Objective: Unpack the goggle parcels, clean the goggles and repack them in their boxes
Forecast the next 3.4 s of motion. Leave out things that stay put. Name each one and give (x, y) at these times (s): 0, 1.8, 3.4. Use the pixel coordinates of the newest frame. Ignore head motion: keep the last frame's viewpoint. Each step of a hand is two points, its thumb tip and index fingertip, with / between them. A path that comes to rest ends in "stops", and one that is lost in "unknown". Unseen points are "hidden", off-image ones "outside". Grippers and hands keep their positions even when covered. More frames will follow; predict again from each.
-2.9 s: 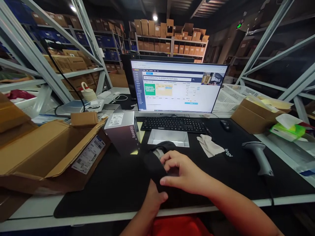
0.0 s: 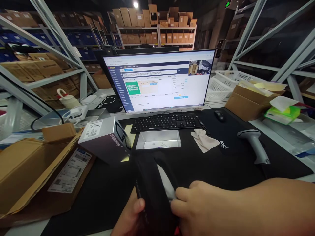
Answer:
black zip goggle case: (155, 193) (154, 218) (149, 191)
left hand: (145, 196)/(156, 186) (157, 181)/(158, 183) (127, 201)/(128, 176)
right hand: outside (150, 198)/(165, 208) (177, 162)/(174, 170)

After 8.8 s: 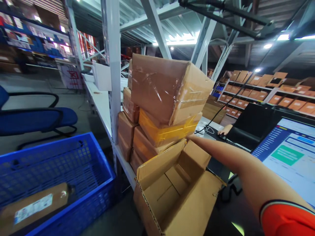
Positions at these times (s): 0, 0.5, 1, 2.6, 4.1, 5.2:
white paper insert card: hidden hidden (294, 152) outside outside hidden

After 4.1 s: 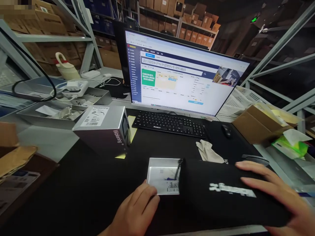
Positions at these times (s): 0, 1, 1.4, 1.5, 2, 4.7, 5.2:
black zip goggle case: (231, 193) (181, 171) (169, 177) (170, 178) (170, 178) hidden hidden
silver inner box tray: (170, 177) (156, 184) (169, 181) (170, 181) (170, 181) hidden hidden
Wakening outer product box: (104, 130) (104, 130) (104, 130) (104, 130) (104, 130) (160, 168) (156, 158)
left hand: (150, 202)/(157, 199) (153, 197)/(143, 160) (152, 197)/(144, 162) (150, 196)/(145, 163) (151, 190)/(147, 164) unknown
right hand: (244, 197)/(234, 182) (203, 169)/(191, 159) (202, 178)/(179, 171) (188, 191)/(180, 161) (195, 179)/(193, 162) (189, 197)/(175, 170) (231, 176)/(246, 162)

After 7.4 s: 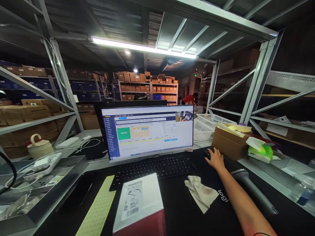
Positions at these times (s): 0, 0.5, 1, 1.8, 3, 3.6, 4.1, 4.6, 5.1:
yellow sticker sheet: (98, 206) (98, 206) (95, 216) (97, 215) (99, 211) stops

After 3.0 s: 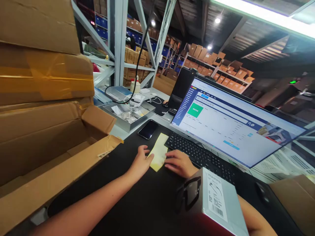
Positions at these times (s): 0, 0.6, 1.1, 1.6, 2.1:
left hand: (151, 153)/(148, 147) (162, 163)/(158, 152) (162, 164)/(157, 151) (160, 164)/(157, 160) (160, 164)/(157, 160)
right hand: (166, 167)/(166, 163) (230, 199)/(229, 201) (227, 193)/(228, 198) (246, 187)/(239, 182) (228, 195)/(226, 197)

